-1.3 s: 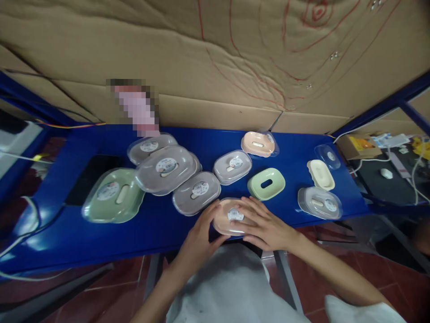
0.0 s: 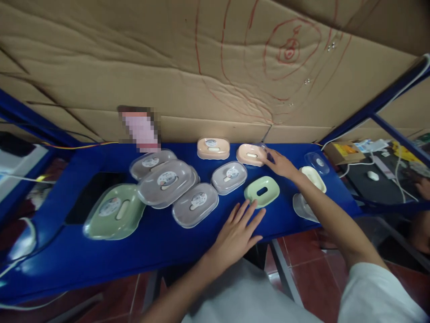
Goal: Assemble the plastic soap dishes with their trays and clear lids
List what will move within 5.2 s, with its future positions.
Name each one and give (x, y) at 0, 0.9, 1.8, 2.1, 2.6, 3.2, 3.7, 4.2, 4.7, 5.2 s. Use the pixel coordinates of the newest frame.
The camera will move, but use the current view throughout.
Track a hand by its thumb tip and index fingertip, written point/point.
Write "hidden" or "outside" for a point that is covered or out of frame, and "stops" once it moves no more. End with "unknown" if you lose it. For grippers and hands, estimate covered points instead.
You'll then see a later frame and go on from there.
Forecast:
peach soap dish base: (251, 154) (253, 159) (273, 191) (244, 222) (228, 227) (242, 222) (247, 217) (238, 225) stops
green soap dish base: (262, 191) (242, 217) (248, 188) (255, 188) stops
cream soap tray: hidden hidden (265, 168) (265, 168) (264, 165) (245, 219) (247, 216) (238, 223) hidden hidden
clear lid with sticker: (262, 153) (278, 155) (278, 155) (278, 155) (278, 155) (278, 155) (278, 155) (277, 154) (235, 223) (237, 222)
left hand: (259, 235)/(264, 211) (233, 234)/(237, 227) (247, 207)/(252, 186) (234, 248)/(243, 233) (224, 246)/(231, 236) (239, 240)/(242, 232) (236, 240)/(246, 226) (228, 243)/(237, 234) (225, 240)/(220, 215) (226, 239)/(224, 215)
right hand: (264, 160)/(267, 149) (257, 170)/(251, 162) (284, 209)/(277, 193) (261, 235)/(249, 221) (271, 177)/(267, 172) (267, 236)/(263, 226) (259, 232)/(254, 219) (272, 164)/(277, 146) (246, 245)/(232, 229) (246, 243)/(234, 226)

